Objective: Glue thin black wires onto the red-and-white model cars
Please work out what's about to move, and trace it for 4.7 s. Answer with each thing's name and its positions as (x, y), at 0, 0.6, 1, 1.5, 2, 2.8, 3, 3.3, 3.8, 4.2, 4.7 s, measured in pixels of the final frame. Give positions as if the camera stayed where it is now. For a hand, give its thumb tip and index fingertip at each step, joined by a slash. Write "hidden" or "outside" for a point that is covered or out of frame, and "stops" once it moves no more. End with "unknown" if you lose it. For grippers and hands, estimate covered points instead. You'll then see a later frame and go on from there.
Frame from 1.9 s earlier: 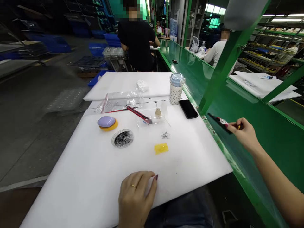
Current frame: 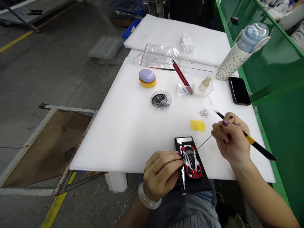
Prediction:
black tweezers with yellow band: (246, 136) (235, 139) (268, 125) (249, 82) (229, 98) (226, 98) (225, 98) (230, 99) (224, 132) (225, 132) (230, 124)
thin glue applicator needle: (212, 135) (209, 137) (232, 105) (209, 73) stops
left hand: (177, 162)/(183, 163) (177, 162)/(183, 162) (176, 163)/(183, 163) (177, 163)/(183, 163) (177, 163)/(183, 163) (177, 163)/(183, 162) (177, 163)/(182, 162) (178, 162)/(183, 163) (183, 161)/(188, 144) (184, 161)/(188, 146) (185, 166)/(183, 163)
right hand: (219, 118)/(230, 129) (209, 126)/(220, 137) (238, 97)/(240, 108) (246, 58)/(227, 71) (211, 99)/(214, 104) (211, 101)/(215, 103) (210, 101)/(213, 103) (212, 99)/(218, 103) (203, 137)/(208, 138) (206, 135)/(209, 137) (211, 122)/(214, 125)

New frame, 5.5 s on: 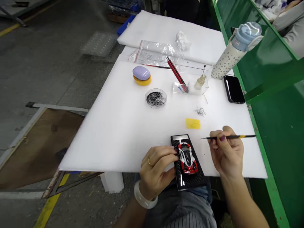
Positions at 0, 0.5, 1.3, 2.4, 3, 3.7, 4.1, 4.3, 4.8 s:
red-and-white model car on black base: (187, 160) (187, 159) (188, 158) (188, 159) (188, 159) (212, 154) (213, 154) stops
black tweezers with yellow band: (229, 137) (215, 144) (213, 144) (212, 143) (213, 144) (246, 167) (243, 162) (242, 161) (241, 160)
left hand: (181, 163)/(179, 159) (180, 161)/(178, 158) (180, 160)/(178, 157) (180, 159)/(178, 157) (179, 159)/(178, 157) (213, 155)/(212, 155) (212, 153)/(215, 146) (212, 153)/(215, 147) (214, 155)/(212, 145)
right hand: (217, 133)/(219, 137) (205, 143)/(210, 148) (202, 144)/(208, 147) (201, 143)/(207, 147) (205, 143)/(209, 146) (226, 161)/(230, 158) (224, 154)/(230, 154) stops

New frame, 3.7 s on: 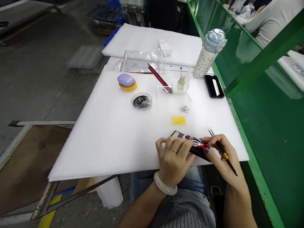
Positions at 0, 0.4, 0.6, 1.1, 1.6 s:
red-and-white model car on black base: (194, 144) (197, 144) (197, 144) (197, 144) (203, 137)
black tweezers with yellow band: (222, 151) (221, 147) (220, 147) (220, 146) (232, 137)
left hand: (194, 144)/(193, 144) (196, 144)/(197, 137) (196, 144)/(197, 138) (198, 146)/(194, 137) (179, 146)/(174, 131)
right hand: (206, 148)/(211, 145) (205, 143)/(211, 142) (205, 144)/(211, 142) (205, 143)/(210, 142) (215, 136)/(221, 133)

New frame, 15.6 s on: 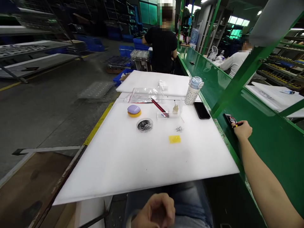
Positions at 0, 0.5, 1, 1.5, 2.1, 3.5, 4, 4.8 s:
red-and-white model car on black base: (231, 121) (190, 158) (173, 163) (171, 166) (169, 163) (168, 166) (168, 164) (168, 158)
black tweezers with yellow band: (237, 125) (217, 180) (201, 121) (182, 107) (199, 144) (186, 106) (197, 118) (189, 120)
thin glue applicator needle: (175, 103) (175, 103) (175, 103) (175, 102) (184, 147) (177, 102) stops
right hand: (234, 123)/(239, 123) (199, 162)/(207, 161) (187, 110)/(185, 118) (177, 101)/(178, 105) (182, 138)/(192, 145) (177, 98)/(180, 102) (185, 110)/(184, 112) (177, 126)/(182, 127)

